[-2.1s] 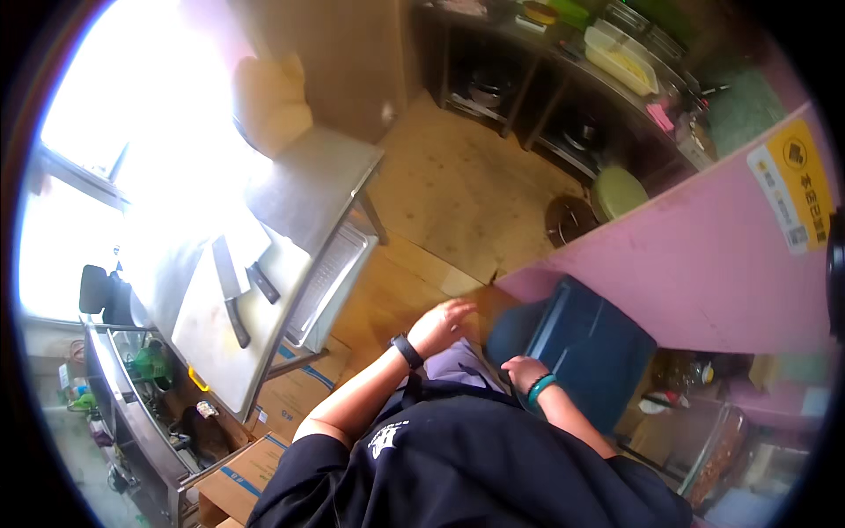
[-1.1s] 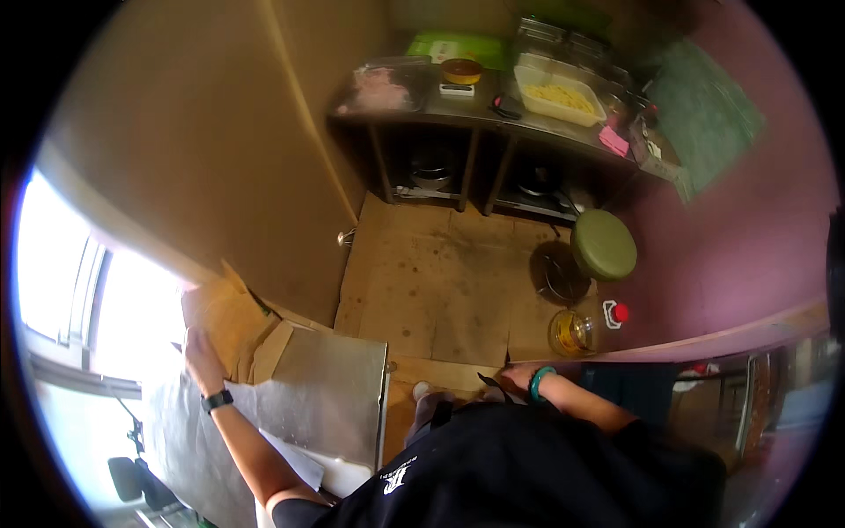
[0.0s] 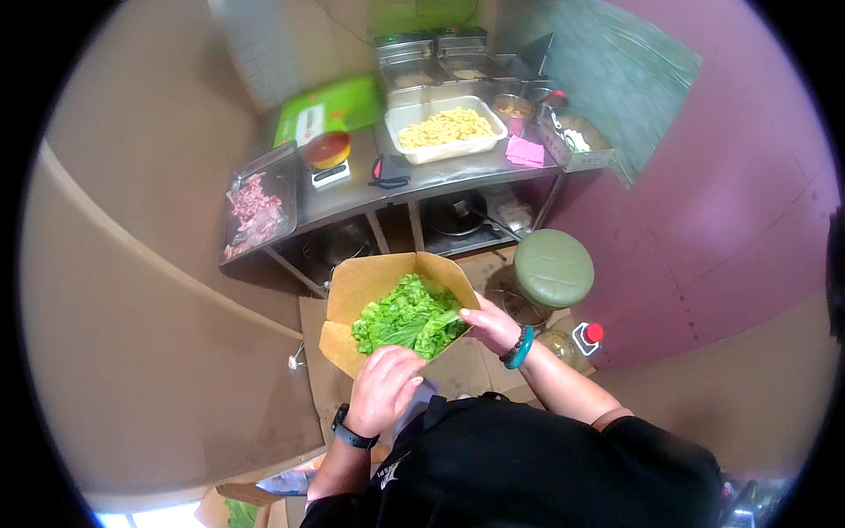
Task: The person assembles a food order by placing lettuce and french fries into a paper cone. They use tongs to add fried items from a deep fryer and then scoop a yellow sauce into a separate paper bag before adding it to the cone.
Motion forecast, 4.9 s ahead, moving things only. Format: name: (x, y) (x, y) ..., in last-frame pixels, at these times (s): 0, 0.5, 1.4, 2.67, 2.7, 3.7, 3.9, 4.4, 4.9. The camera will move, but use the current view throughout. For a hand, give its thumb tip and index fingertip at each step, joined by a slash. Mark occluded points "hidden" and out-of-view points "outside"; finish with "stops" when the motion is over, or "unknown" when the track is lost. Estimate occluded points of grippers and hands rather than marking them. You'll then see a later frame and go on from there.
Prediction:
brown paper box with lettuce: (399, 314) (431, 244) (388, 178) (383, 151) (383, 151) (389, 149) stops
wire fryer basket of fries: (466, 74) (466, 74) (466, 74) (463, 46) (464, 44) (464, 66) stops
wire fryer basket of meat and mixed food: (412, 79) (412, 79) (412, 79) (412, 79) (412, 79) (412, 79) (412, 81) (408, 58) (415, 70)
left hand: (416, 379)/(416, 360) (390, 250)/(388, 233) (360, 187)/(366, 191) (378, 169)/(378, 171) (378, 171)/(378, 172) (383, 170)/(383, 172) (381, 175)/(382, 176) (385, 170)/(388, 171) (391, 175)/(389, 176)
right hand: (463, 313)/(448, 286) (479, 242)/(469, 216) (493, 116)/(486, 122) (492, 76)/(485, 77) (492, 77)/(485, 77) (451, 93)/(446, 100) (428, 96)/(421, 99) (435, 85)/(428, 88) (437, 95)/(430, 98)

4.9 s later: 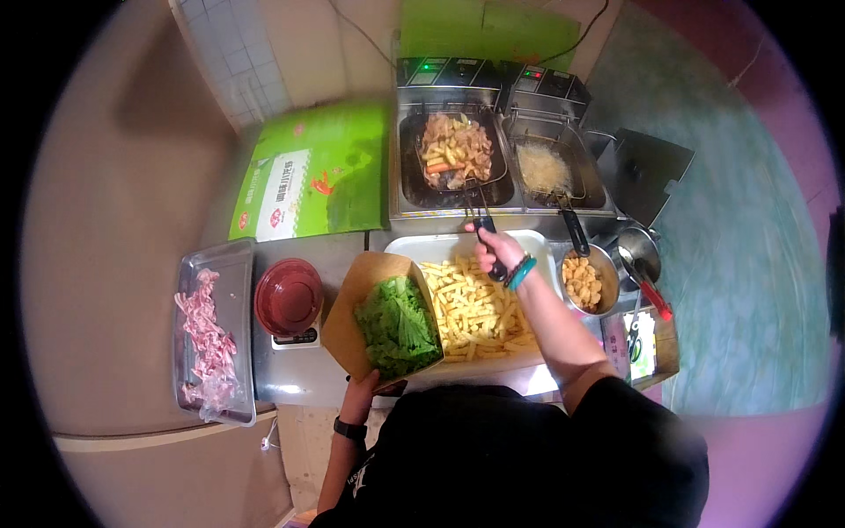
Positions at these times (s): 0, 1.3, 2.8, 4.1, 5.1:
wire fryer basket of meat and mixed food: (457, 148) (447, 166) stops
metal tongs with red handles: (646, 282) (641, 272) (486, 177) (474, 174) (467, 154)
right hand: (483, 231)/(470, 231) (646, 294)/(661, 298) (500, 187)/(507, 179) (500, 188)/(506, 177) (507, 164)/(516, 152)

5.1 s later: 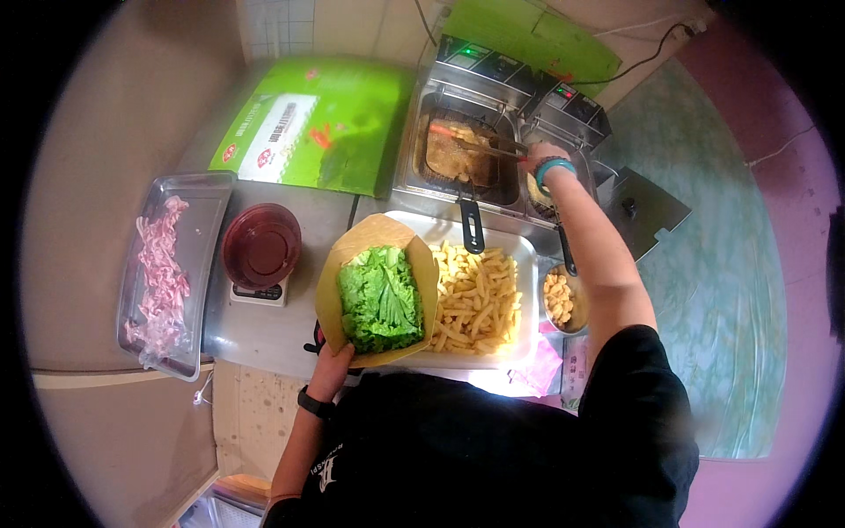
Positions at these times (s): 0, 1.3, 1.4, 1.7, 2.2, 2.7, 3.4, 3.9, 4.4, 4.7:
metal tongs with red handles: (486, 144) (486, 160) (489, 144) (482, 155) (501, 163) (492, 178) (484, 173) (493, 169) (488, 167) (473, 159)
right hand: (521, 166)/(532, 157) (514, 177)/(517, 165) (521, 166)/(526, 158) (502, 172)/(512, 163) (537, 182)/(541, 173) (514, 192)/(520, 184) (495, 210)/(512, 211) (495, 210)/(511, 212) (495, 208)/(507, 212) (489, 192)/(509, 191)

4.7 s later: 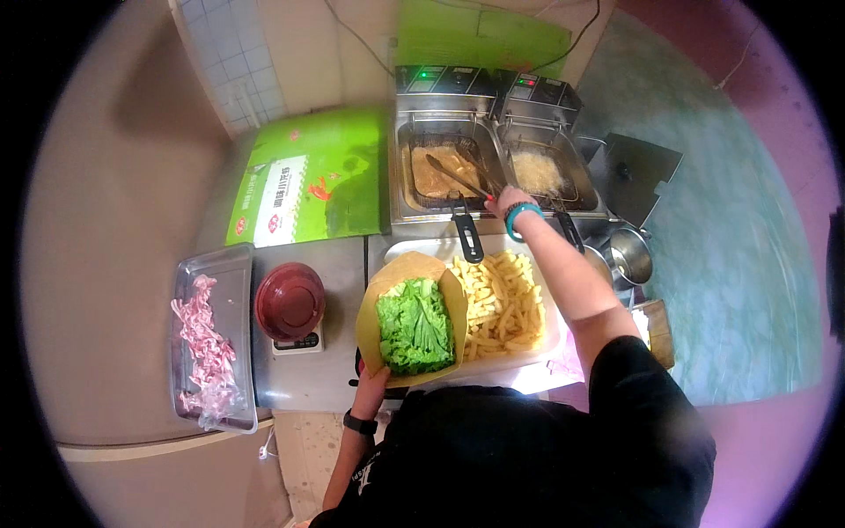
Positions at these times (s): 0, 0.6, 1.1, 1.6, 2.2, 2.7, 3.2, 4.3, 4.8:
metal tongs with red handles: (465, 177) (486, 178) (504, 169) (529, 188) (524, 184) (521, 183) (531, 176) (591, 155) (690, 224)
right hand: (487, 203)/(507, 197) (488, 196)/(496, 188) (521, 198)/(530, 190) (552, 203)/(556, 186) (560, 213)/(567, 203) (548, 219)/(557, 209) (551, 213)/(558, 202) (568, 198)/(562, 198) (689, 266)/(682, 267)

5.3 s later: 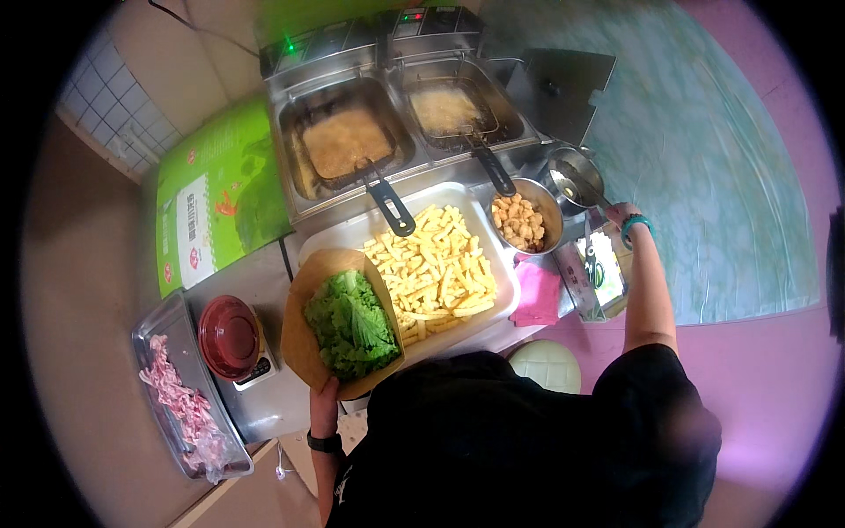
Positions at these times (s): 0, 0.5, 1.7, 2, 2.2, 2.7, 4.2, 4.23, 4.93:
brown paper box with lettuce: (345, 323) (345, 324) (342, 317) (346, 319) (356, 319) (369, 306) (365, 316) (365, 317) (368, 309)
wire fryer basket of fries: (449, 111) (449, 111) (461, 83) (460, 82) (453, 78) (448, 85) (454, 90) stops
metal tongs with red handles: (586, 190) (643, 209) stops
left hand: (333, 379)/(333, 368) (334, 380)/(332, 369) (333, 374)/(334, 368) (332, 373)/(332, 366) (331, 372)/(333, 367) (350, 355)/(355, 350) (360, 363)/(357, 361) stops
right hand: (605, 211)/(610, 214) (562, 170)/(562, 172) (509, 148)/(496, 149) (517, 119)/(503, 121) (519, 106)/(505, 108) (518, 111)/(502, 132) (400, 16)/outside (390, 19)/(390, 2) (346, 33)/(348, 16)

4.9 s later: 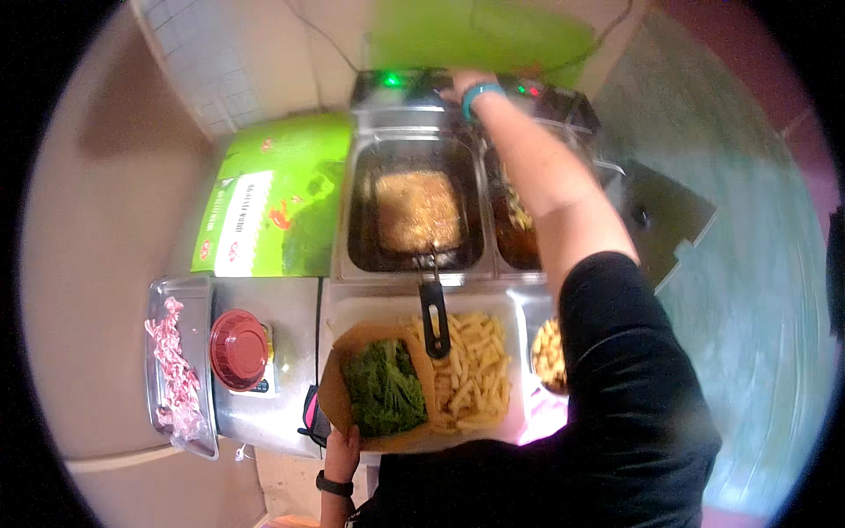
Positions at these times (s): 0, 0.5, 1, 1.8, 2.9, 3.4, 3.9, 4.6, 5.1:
metal tongs with red handles: (655, 477) (655, 477) (646, 387) (661, 356) (655, 347) stops
small white paper bag: hidden hidden hidden hidden (623, 391) (622, 394) (631, 397) (550, 454) (489, 446)
left hand: (354, 426)/(352, 425) (327, 415)/(326, 417) (317, 403)/(314, 412) (293, 399)/(294, 389) (289, 389)/(289, 371) (284, 389)/(284, 372) (285, 386)/(286, 369) (465, 441)/(490, 419) (475, 457)/(477, 443)
right hand: (444, 86)/(451, 67) (699, 331)/(695, 331) (625, 405)/(651, 397) (657, 360)/(665, 348) (633, 383)/(638, 381) (624, 389)/(623, 389) (651, 392)/(653, 390) (596, 407)/(580, 408) (521, 381)/(507, 356)

